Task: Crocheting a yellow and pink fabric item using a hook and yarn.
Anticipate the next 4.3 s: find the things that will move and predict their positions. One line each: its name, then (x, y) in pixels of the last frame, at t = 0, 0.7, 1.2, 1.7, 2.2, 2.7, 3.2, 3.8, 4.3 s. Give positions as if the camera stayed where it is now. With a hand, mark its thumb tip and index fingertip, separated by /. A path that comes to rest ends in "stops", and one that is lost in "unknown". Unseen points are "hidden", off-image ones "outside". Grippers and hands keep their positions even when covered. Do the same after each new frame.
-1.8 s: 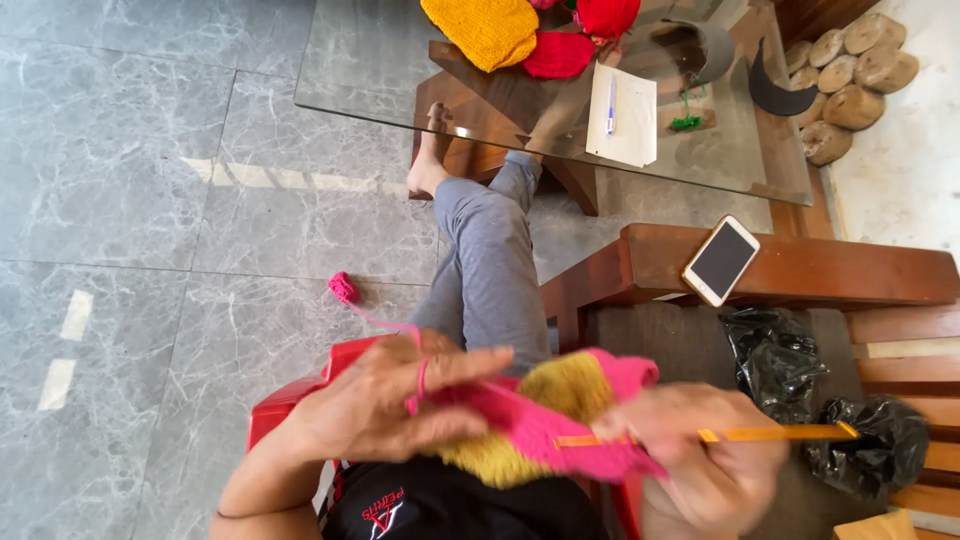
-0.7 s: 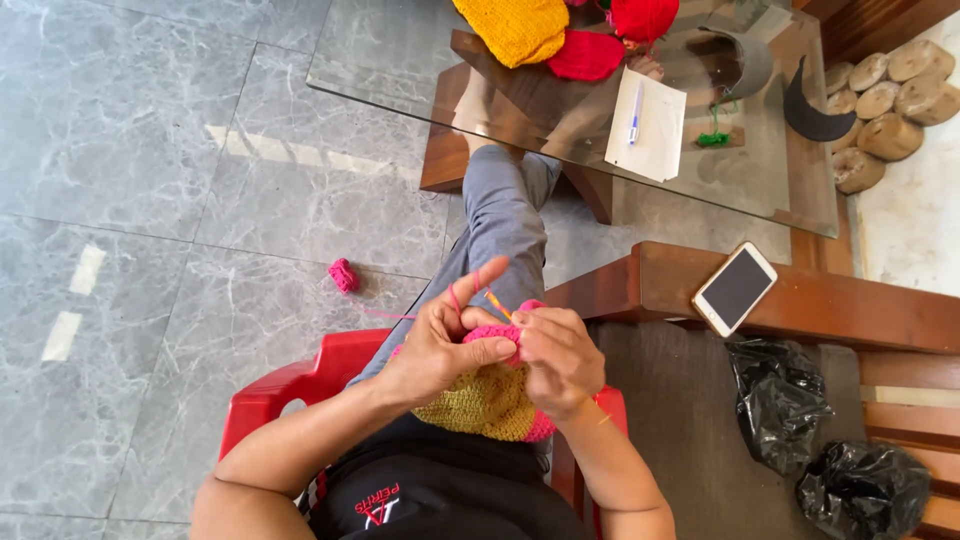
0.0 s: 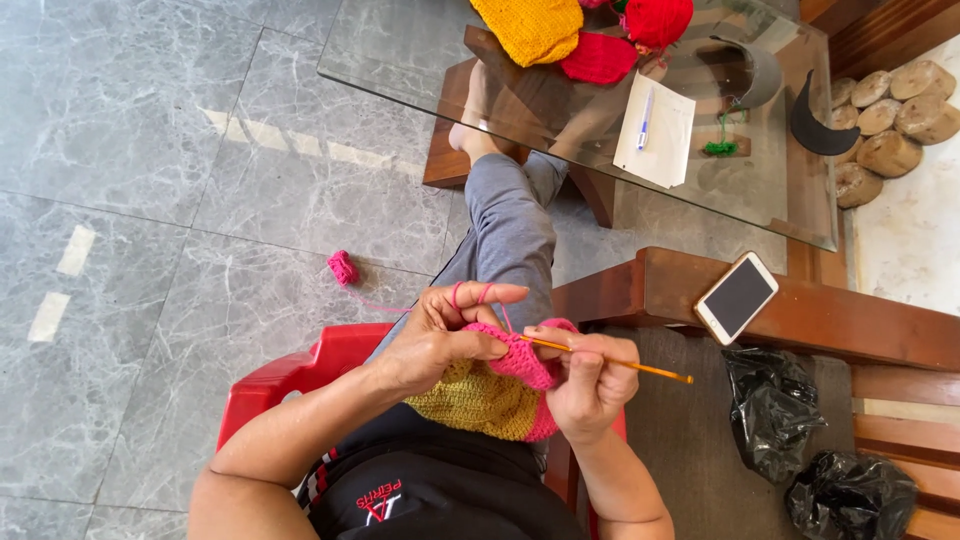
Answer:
yellow and pink crochet piece: (487, 388) (491, 385) (496, 371) (494, 385) (492, 386) (496, 379) (492, 386) (494, 370) (502, 388)
orange crochet hook: (600, 357) (576, 342) (611, 332) (553, 366) (536, 345) (584, 356) (596, 343) (595, 334) (569, 376)
left hand: (505, 350)/(517, 290) (514, 346)/(512, 270) (482, 318)/(470, 337) (520, 340)/(495, 246) (522, 349)/(493, 250) (512, 335)/(503, 257) (504, 339)/(507, 291) (465, 289)/(461, 276) (526, 356)/(467, 232)
right hand: (600, 358)/(577, 349) (563, 336)/(550, 330) (613, 330)/(590, 326) (524, 349)/(530, 346) (523, 351)/(519, 344) (591, 364)/(574, 347) (616, 342)/(598, 338) (616, 327)/(595, 329) (562, 376)/(556, 366)

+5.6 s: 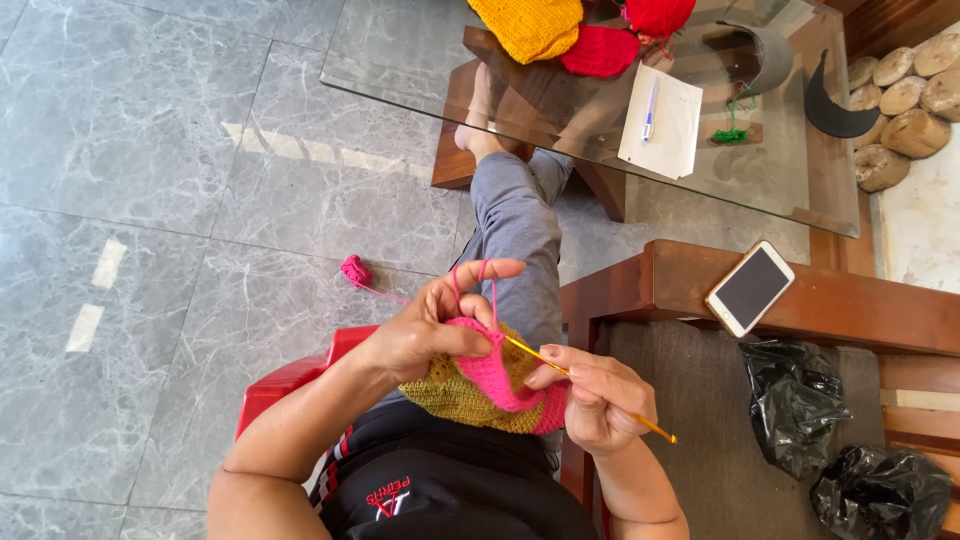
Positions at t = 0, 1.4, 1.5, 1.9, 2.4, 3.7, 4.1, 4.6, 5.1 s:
orange crochet hook: (588, 387) (594, 350) (597, 346) (558, 351) (551, 337) (533, 356) (598, 361) (601, 331) (594, 346)
left hand: (492, 350)/(517, 268) (493, 348)/(520, 269) (491, 350)/(520, 272) (529, 347)/(502, 252) (522, 348)/(517, 253) (511, 338)/(514, 274) (507, 344)/(503, 323) (496, 322)/(506, 279) (453, 395)/(485, 286)
right hand: (590, 390)/(579, 374) (601, 354)/(586, 346) (607, 351)/(590, 343) (549, 351)/(539, 339) (532, 334)/(524, 328) (518, 358)/(521, 352) (614, 366)/(574, 348) (615, 329)/(590, 329) (604, 342)/(581, 344)

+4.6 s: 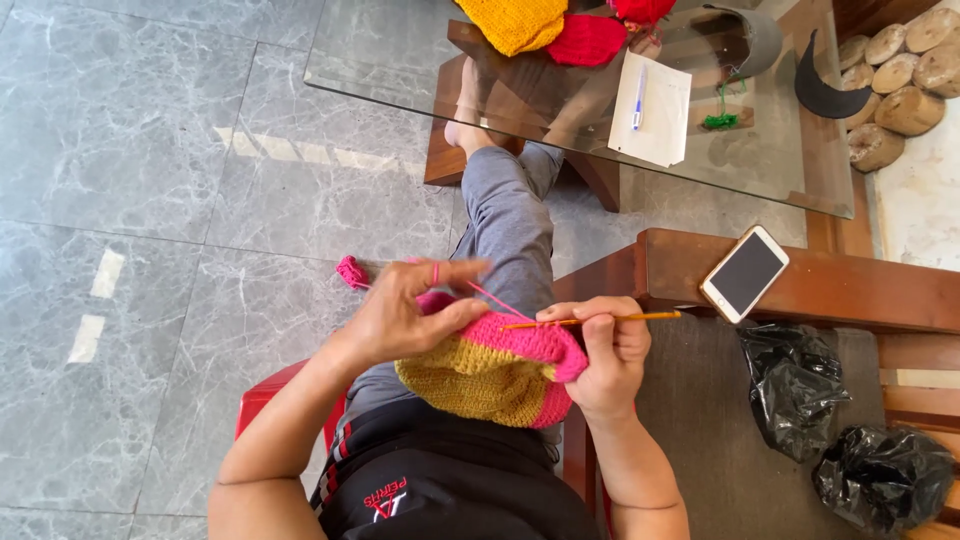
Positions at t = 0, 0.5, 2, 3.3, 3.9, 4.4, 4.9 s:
orange crochet hook: (591, 320) (585, 335) (557, 318) (542, 342) (586, 361) (588, 357) (583, 336)
left hand: (484, 315)/(494, 272) (439, 390)/(465, 279) (510, 349)/(513, 275) (504, 343)/(457, 216) (480, 346)/(480, 232) (492, 358)/(494, 238) (489, 354)/(500, 252)
right hand: (605, 317)/(581, 319) (594, 331)/(572, 334) (563, 313)/(546, 315) (529, 345)/(525, 340) (592, 374)/(575, 359) (592, 367)/(573, 356) (593, 339)/(575, 333)

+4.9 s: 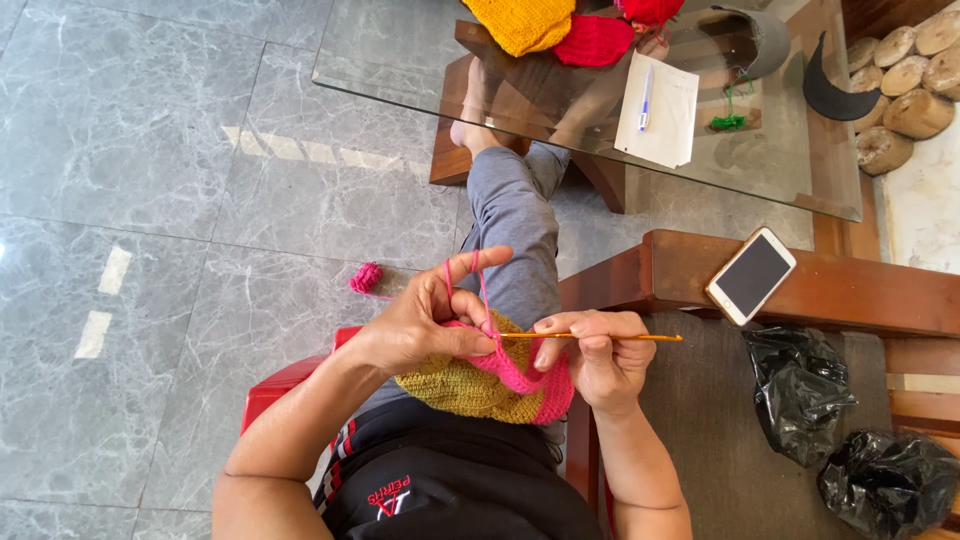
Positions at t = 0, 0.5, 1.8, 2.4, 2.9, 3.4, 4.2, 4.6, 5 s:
yellow and pink crochet piece: (483, 374) (495, 372) (498, 350) (503, 353) (496, 359) (500, 360) (498, 362) (490, 364) (490, 361)
orange crochet hook: (588, 336) (577, 319) (568, 310) (563, 325) (598, 308) (552, 358) (592, 350) (552, 336) (585, 325)
left hand: (494, 353)/(506, 251) (506, 338)/(487, 235) (522, 312)/(522, 307) (521, 334)/(510, 237) (508, 342)/(516, 265) (504, 330)/(510, 272) (513, 344)/(508, 311) (509, 338)/(499, 300) (479, 319)/(478, 265)
right hand: (598, 339)/(580, 333) (587, 313)/(571, 316) (528, 315)/(520, 266) (539, 317)/(539, 302) (594, 303)/(568, 310) (527, 356)/(528, 340) (572, 349)/(550, 343) (536, 347)/(527, 329) (585, 322)/(562, 326)

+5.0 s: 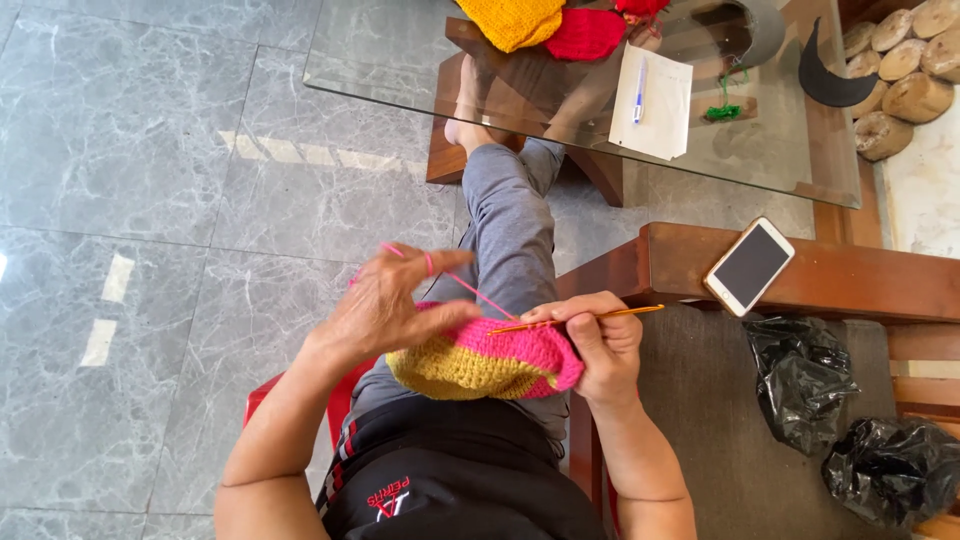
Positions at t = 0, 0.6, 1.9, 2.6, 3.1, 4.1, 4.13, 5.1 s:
orange crochet hook: (578, 318) (562, 346) (547, 348) (571, 363) (590, 376) (596, 314) (596, 314) (575, 316)
left hand: (471, 315)/(469, 261) (510, 350)/(497, 256) (517, 352)/(488, 241) (494, 347)/(455, 218) (489, 369)/(496, 242) (458, 296)/(435, 301) (452, 304)/(434, 315) (503, 368)/(488, 235)
right hand: (577, 315)/(554, 320) (560, 350)/(545, 337) (537, 360)/(521, 344) (565, 375)/(551, 353) (583, 383)/(566, 367) (604, 309)/(580, 317) (606, 310)/(581, 317) (596, 307)/(573, 311)

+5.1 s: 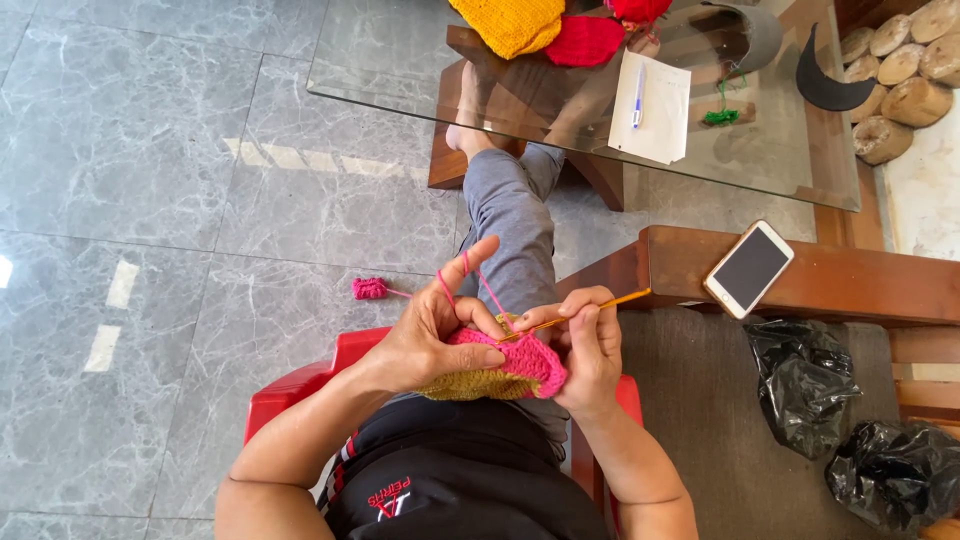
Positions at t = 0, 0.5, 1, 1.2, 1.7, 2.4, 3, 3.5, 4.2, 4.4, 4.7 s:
orange crochet hook: (574, 316) (583, 320) (542, 379) (525, 362) (599, 357) (572, 340) (564, 359) (578, 331) (587, 322) (583, 323) (541, 361)
left hand: (503, 368)/(488, 236) (495, 362)/(495, 250) (496, 325)/(476, 242) (509, 353)/(502, 263) (492, 348)/(497, 289) (497, 400)/(510, 262) (497, 339)/(502, 274) (498, 343)/(500, 299) (486, 316)/(497, 272) (461, 336)/(489, 302) (513, 345)/(497, 262)
right hand: (596, 307)/(573, 312) (602, 317)/(579, 320) (525, 392)/(529, 366) (506, 362)/(509, 358) (606, 366)/(574, 351) (571, 339)/(549, 333) (552, 361)/(546, 343) (587, 326)/(561, 330) (603, 316)/(579, 319) (600, 319)/(576, 317) (531, 364)/(524, 338)

